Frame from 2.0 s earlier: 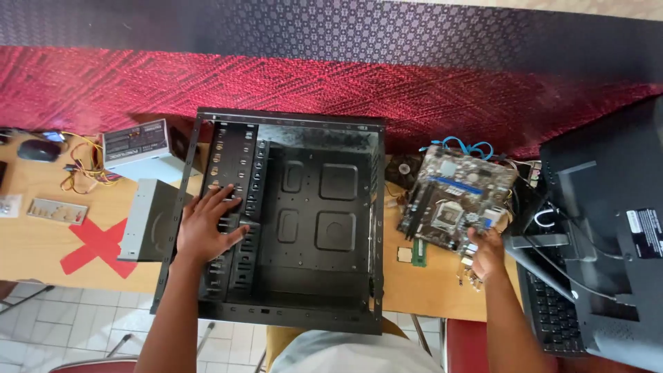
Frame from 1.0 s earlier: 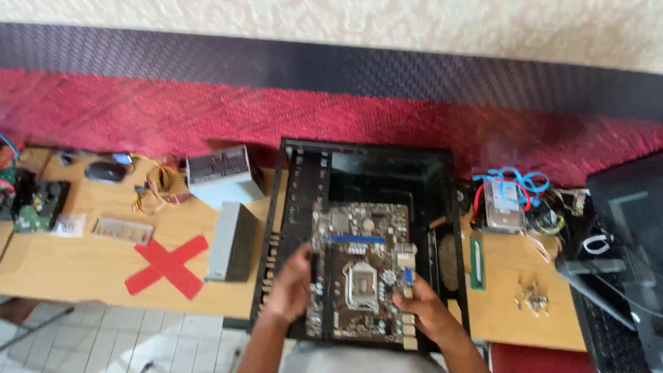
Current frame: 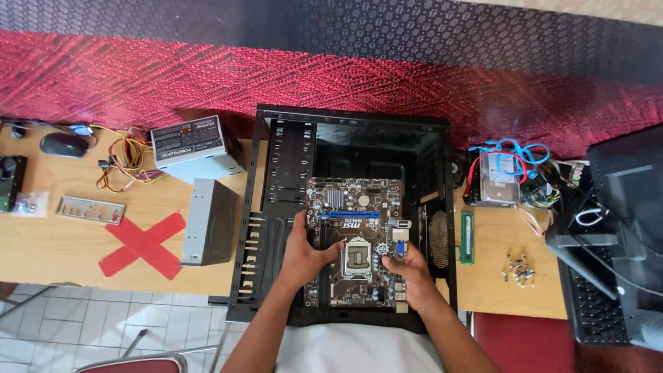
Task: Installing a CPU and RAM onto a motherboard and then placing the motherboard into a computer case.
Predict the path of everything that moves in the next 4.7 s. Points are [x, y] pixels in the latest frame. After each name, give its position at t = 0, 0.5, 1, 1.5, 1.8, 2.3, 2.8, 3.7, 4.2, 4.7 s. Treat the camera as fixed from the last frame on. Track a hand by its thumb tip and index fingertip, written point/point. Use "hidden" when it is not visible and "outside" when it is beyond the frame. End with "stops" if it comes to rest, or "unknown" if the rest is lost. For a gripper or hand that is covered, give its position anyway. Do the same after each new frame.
brown MSI motherboard: [355, 245] [357, 241] [362, 243] [368, 235] [377, 229] [379, 226] [372, 235] [329, 205] [342, 214] [348, 211]
left hand: [342, 240]/[322, 216] [351, 248]/[312, 207] [356, 246]/[316, 198] [350, 254]/[361, 250] [362, 282]/[362, 275] [358, 297]/[350, 293] [355, 261]/[339, 237] [315, 245]/[300, 228] [330, 246]/[317, 225] [333, 237]/[297, 219]
right hand: [383, 260]/[385, 239] [381, 257]/[385, 234] [383, 255]/[390, 232] [387, 251]/[395, 226] [397, 245]/[403, 227] [400, 245]/[408, 228] [394, 254]/[405, 227] [519, 233]/[514, 234] [454, 259]/[450, 239] [455, 248]/[453, 241]

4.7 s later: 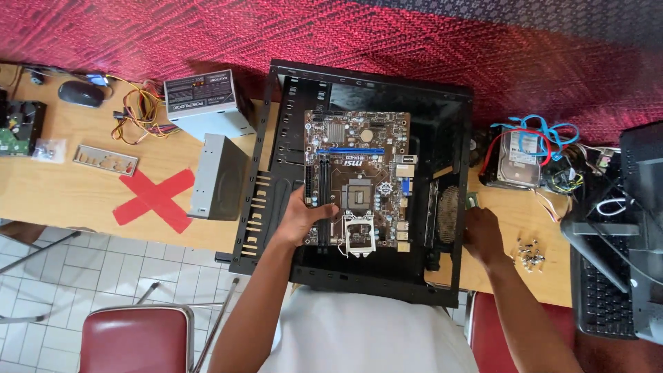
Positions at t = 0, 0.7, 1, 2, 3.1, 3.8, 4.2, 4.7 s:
square CPU chip: hidden [479, 217] [471, 213] [462, 203] [455, 208] [455, 203] [431, 214] [404, 210]
left hand: [340, 203]/[306, 185] [338, 210]/[326, 199] [324, 213]/[315, 201] [337, 211]/[329, 194] [339, 211]/[330, 198] stops
right hand: [463, 231]/[462, 224] [485, 227]/[503, 200] [477, 227]/[493, 201] [468, 207]/[472, 197] [452, 217]/[467, 195] [457, 209]/[464, 193] [436, 216]/[441, 201] [404, 219]/[415, 202]

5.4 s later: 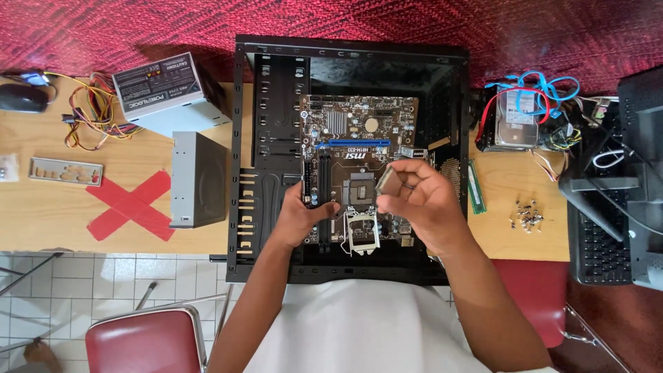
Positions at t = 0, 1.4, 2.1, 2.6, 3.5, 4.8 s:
brown MSI motherboard: [359, 171] [355, 168] [358, 170] [371, 173] [411, 191] [354, 196]
square CPU chip: [390, 182] [360, 186] [360, 190] [371, 197] [407, 215] [354, 209]
left hand: [338, 203]/[331, 187] [338, 201]/[331, 181] [334, 203]/[328, 181] [345, 196]/[334, 175] [407, 216]/[344, 187] [322, 285]/[333, 273]
right hand: [384, 203]/[392, 168] [357, 200]/[355, 181] [378, 189]/[430, 149] [374, 201]/[424, 173] [420, 217]/[465, 188] [375, 209]/[401, 187]

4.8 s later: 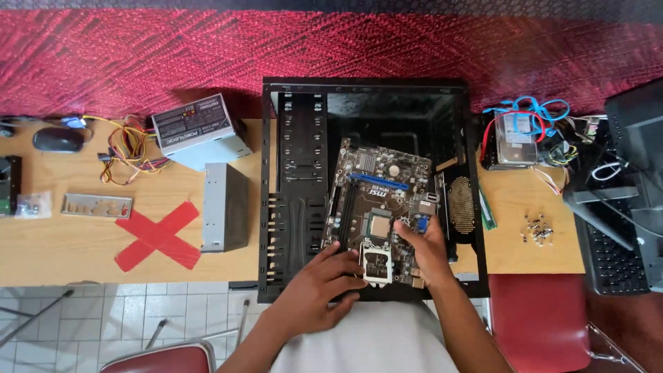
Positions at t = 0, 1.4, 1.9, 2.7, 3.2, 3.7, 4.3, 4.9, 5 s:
left hand: [356, 296]/[366, 284] [367, 242]/[372, 240] [363, 224]/[345, 195] [364, 213]/[327, 177] [360, 208]/[325, 178] [367, 211]/[329, 179] [361, 211]/[328, 177] [363, 214]/[328, 180] [361, 219]/[331, 182]
right hand: [397, 224]/[417, 203] [399, 216]/[411, 198] [398, 216]/[409, 196] [410, 216]/[418, 197] [415, 216]/[419, 198] [414, 220]/[421, 199] [414, 218]/[421, 195] [416, 219]/[420, 196] [418, 226]/[418, 208]

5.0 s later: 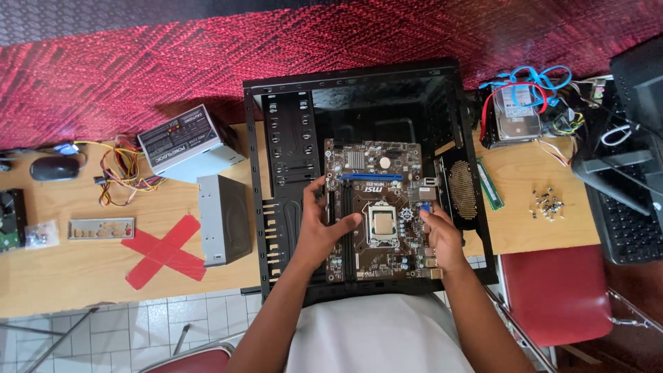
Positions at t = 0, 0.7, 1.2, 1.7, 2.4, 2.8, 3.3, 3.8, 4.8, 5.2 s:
brown MSI motherboard: [379, 210] [375, 218] [383, 222] [389, 220] [375, 208] [379, 202] [387, 211] [427, 184] [426, 249] [424, 248]
green RAM stick: [490, 184] [490, 184] [490, 184] [490, 184] [483, 178] [487, 178] [566, 172] [541, 168] [486, 158] [482, 161]
left hand: [360, 219]/[326, 183] [338, 213]/[324, 192] [349, 217]/[327, 197] [357, 232]/[338, 203] [356, 231]/[323, 203] [357, 228]/[340, 196] [356, 219]/[336, 197] [316, 182]/[383, 165] [335, 220]/[357, 220] [335, 219]/[354, 243]
right hand: [421, 217]/[420, 197] [419, 223]/[421, 203] [427, 229]/[429, 207] [428, 227]/[435, 202] [479, 193]/[490, 188] [487, 190]/[497, 184] [545, 177]/[546, 167] [509, 157]/[489, 151] [470, 185]/[462, 174] [468, 183]/[463, 169]

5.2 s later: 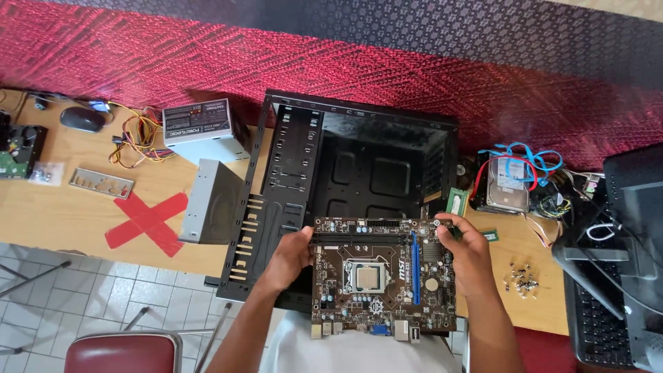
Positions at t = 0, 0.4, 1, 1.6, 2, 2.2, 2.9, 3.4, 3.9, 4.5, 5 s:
brown MSI motherboard: [382, 276] [383, 270] [386, 276] [388, 261] [386, 264] [389, 260] [400, 266] [397, 269] [390, 249] stops
green RAM stick: [455, 209] [462, 213] [456, 211] [453, 193] [448, 196] [449, 191] [464, 202] [463, 207] [455, 188] [452, 189] [450, 188]
left hand: [308, 225]/[320, 254] [341, 256]/[326, 230] [316, 234]/[331, 235] [318, 221]/[337, 224] [322, 225]/[326, 230] [322, 226]/[339, 229] [340, 228]/[338, 217] [327, 234]/[327, 214] [327, 208]/[337, 196] [315, 217]/[325, 216] [316, 216]/[326, 216]
right hand: [438, 226]/[437, 214] [446, 229]/[445, 219] [420, 242]/[438, 224] [419, 222]/[437, 209] [420, 227]/[435, 213] [419, 226]/[436, 211] [433, 239]/[453, 223] [423, 245]/[448, 226] [418, 221]/[441, 207] [415, 223]/[441, 210] [413, 218]/[437, 204]

